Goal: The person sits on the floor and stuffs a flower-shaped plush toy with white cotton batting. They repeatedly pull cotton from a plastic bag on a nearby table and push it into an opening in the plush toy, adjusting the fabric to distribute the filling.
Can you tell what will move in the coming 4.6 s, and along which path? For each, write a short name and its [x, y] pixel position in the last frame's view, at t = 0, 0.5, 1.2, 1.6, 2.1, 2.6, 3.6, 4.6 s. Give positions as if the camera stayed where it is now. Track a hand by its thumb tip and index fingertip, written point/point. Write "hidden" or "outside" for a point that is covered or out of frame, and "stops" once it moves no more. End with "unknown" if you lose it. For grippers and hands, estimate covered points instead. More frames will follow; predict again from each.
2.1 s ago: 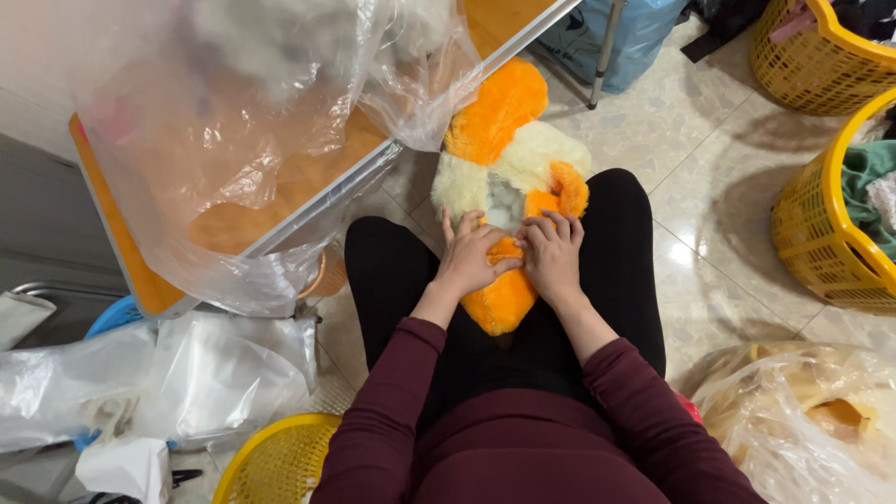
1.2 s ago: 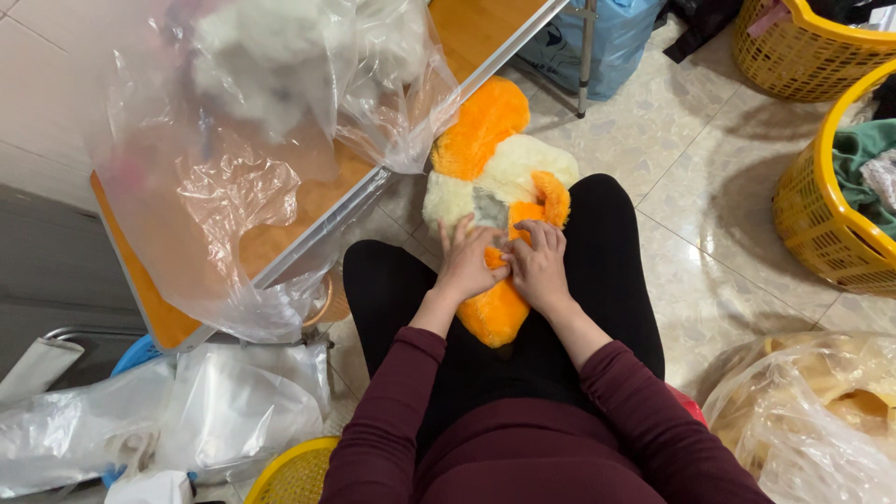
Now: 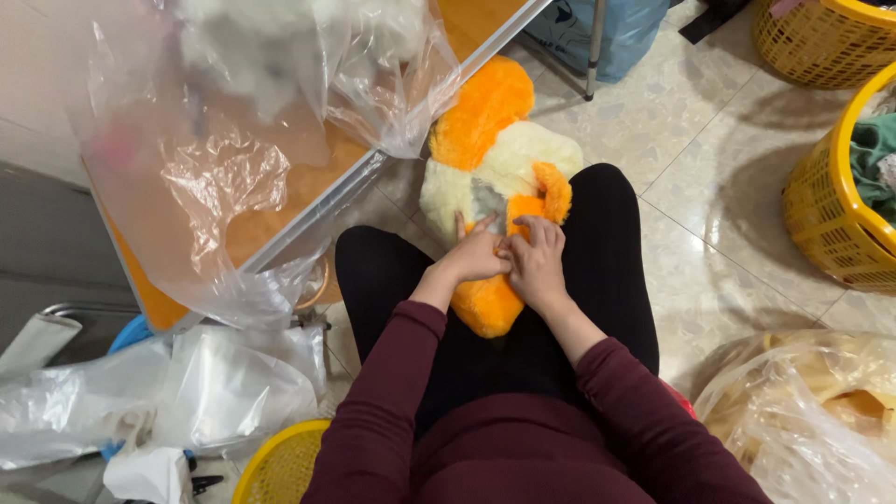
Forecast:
left hand: [509, 266]/[494, 268] [499, 265]/[483, 241] [499, 283]/[481, 254] [508, 283]/[483, 253] [511, 287]/[480, 266] [509, 276]/[486, 216] [393, 197]/[365, 179] [371, 126]/[346, 109]

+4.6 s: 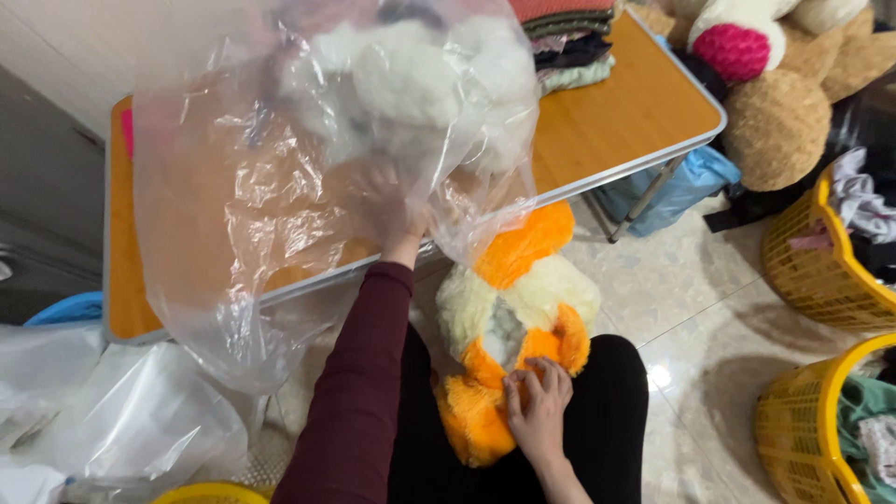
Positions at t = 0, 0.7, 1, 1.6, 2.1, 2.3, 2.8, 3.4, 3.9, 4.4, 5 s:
white cotton tuft: hidden [404, 262] [492, 328] hidden hidden hidden hidden hidden hidden hidden hidden
large white cotton clump: hidden hidden hidden hidden hidden hidden hidden hidden [379, 148] [349, 239] [337, 227]
left hand: [421, 199]/[403, 173] [390, 293]/[382, 271] [457, 340]/[471, 325] [512, 394]/[503, 391] [508, 394]/[521, 340] [514, 407]/[517, 381] [510, 412]/[500, 399] [396, 212]/[373, 195] [404, 171]/[400, 143] [366, 283]/[339, 254] [392, 270]/[394, 252]

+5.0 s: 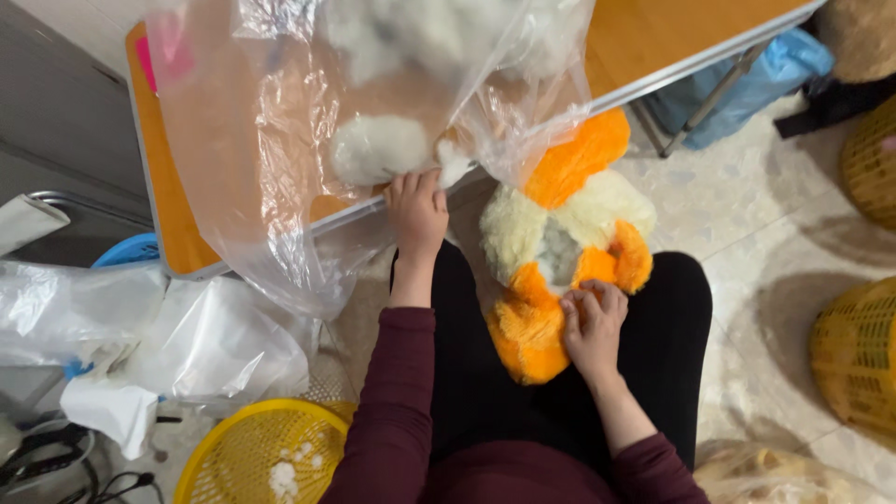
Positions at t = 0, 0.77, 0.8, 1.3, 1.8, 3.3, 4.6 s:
orange and cream plush toy: [563, 246] [571, 244] [570, 244] [571, 246] [564, 242] [544, 243] [552, 239]
small white cotton tuft: [451, 161] [555, 269] [554, 269] [552, 287] hidden hidden hidden
left hand: [435, 189]/[437, 170] [535, 283]/[545, 276] [530, 289]/[540, 280] [533, 299]/[544, 287] [538, 259]/[520, 269] [528, 249]/[532, 263] [526, 242]/[529, 258]
right hand: [564, 303]/[569, 298] [565, 308]/[572, 306] [565, 307]/[571, 307] [563, 309]/[568, 308] [562, 312]/[565, 305] [535, 244]/[513, 186] [509, 276]/[534, 239]

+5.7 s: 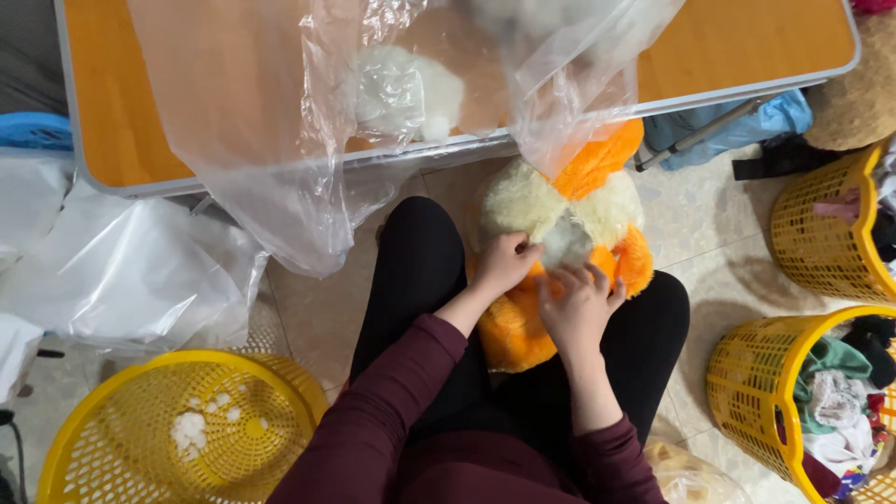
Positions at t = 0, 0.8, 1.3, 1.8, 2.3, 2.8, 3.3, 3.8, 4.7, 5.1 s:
orange and cream plush toy: [563, 244] [561, 240] [546, 238] [557, 233] [558, 234] [559, 233] [551, 233] [558, 228] [570, 225] [572, 226]
large white cotton clump: [400, 95] [382, 130] [607, 247] [549, 243] hidden hidden hidden hidden hidden hidden
left hand: [539, 250]/[526, 259] [531, 247]/[527, 245] [538, 241]/[531, 256] [525, 240]/[530, 244] [535, 255]/[531, 264] [537, 266]/[536, 271] [521, 228]/[516, 238] [537, 241]/[524, 252] [537, 234]/[528, 247] [542, 234]/[527, 248]
right hand: [539, 283]/[552, 273] [429, 172]/[423, 125] [618, 283]/[637, 245] [548, 277]/[554, 253] [537, 251]/[536, 246] [534, 267]/[534, 259] [542, 261]/[535, 240] [508, 296]/[536, 271] [526, 273]/[544, 246] [543, 280]/[553, 263]

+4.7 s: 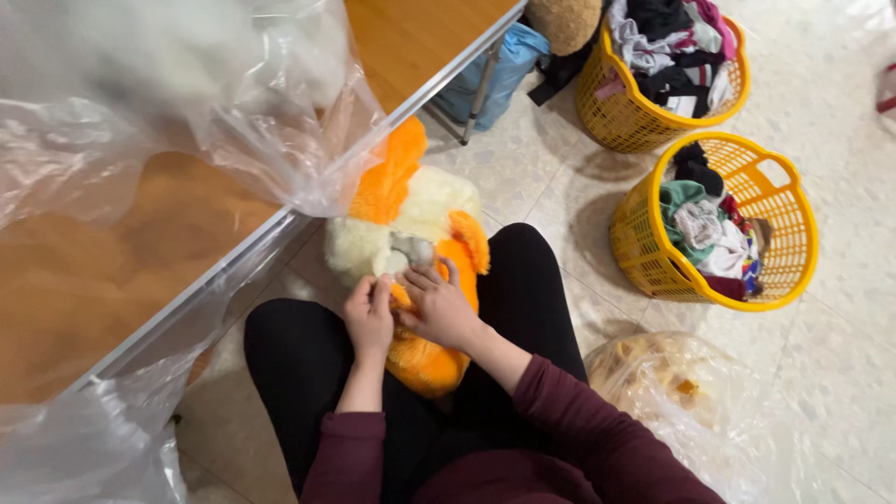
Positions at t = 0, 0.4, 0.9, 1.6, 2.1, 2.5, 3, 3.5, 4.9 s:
orange and cream plush toy: [407, 252] [408, 253] [415, 249] [432, 237] [425, 226] [434, 230] [429, 240] [431, 248] [440, 251]
left hand: [385, 279]/[387, 293] [389, 275]/[387, 293] [405, 288]/[399, 273] [422, 295]/[388, 261] [401, 287]/[372, 251] [400, 290]/[388, 262] [411, 318]/[393, 286] [414, 321]/[395, 285] [420, 330]/[413, 325]
right hand: [400, 315]/[400, 283] [412, 315]/[412, 294] [432, 296]/[436, 288] [452, 278]/[456, 254] [438, 362]/[428, 352] [449, 336]/[448, 327] [466, 330]/[464, 323] stops

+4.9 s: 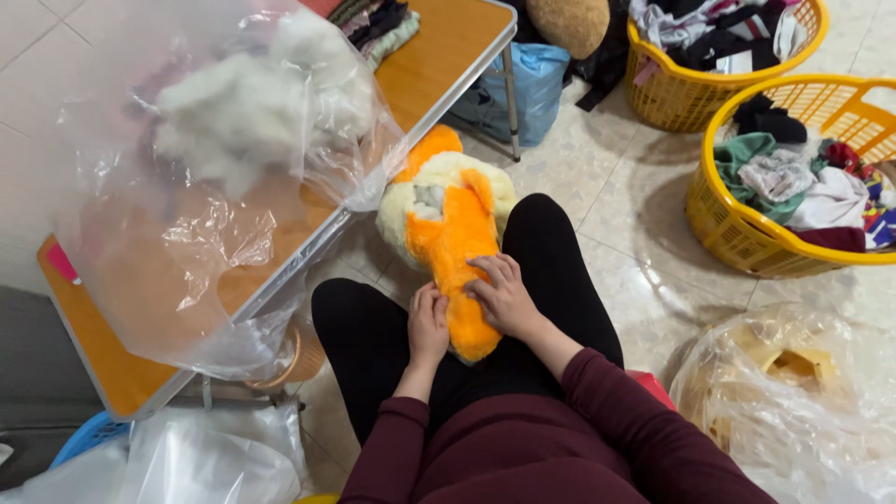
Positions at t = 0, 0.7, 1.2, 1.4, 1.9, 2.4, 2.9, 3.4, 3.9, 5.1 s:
orange and cream plush toy: [448, 230] [434, 240] [441, 255] [445, 248] [447, 242] [447, 245] [447, 252] [446, 242] [449, 233] [441, 233]
left hand: [445, 298]/[441, 296] [419, 288]/[419, 289] [420, 273]/[391, 263] [423, 260]/[403, 246] [427, 265]/[404, 242] [448, 260]/[449, 233] [451, 277]/[450, 268] [424, 266]/[411, 247] [464, 314]/[412, 257] [409, 262]/[403, 262]
right hand: [473, 294]/[469, 287] [470, 327]/[464, 291] [456, 381]/[439, 340] [449, 279]/[458, 276] [456, 228]/[467, 226] [456, 231]/[464, 231] [450, 242]/[457, 237] [455, 225]/[460, 225] [473, 203]/[477, 207] [454, 255]/[461, 252]

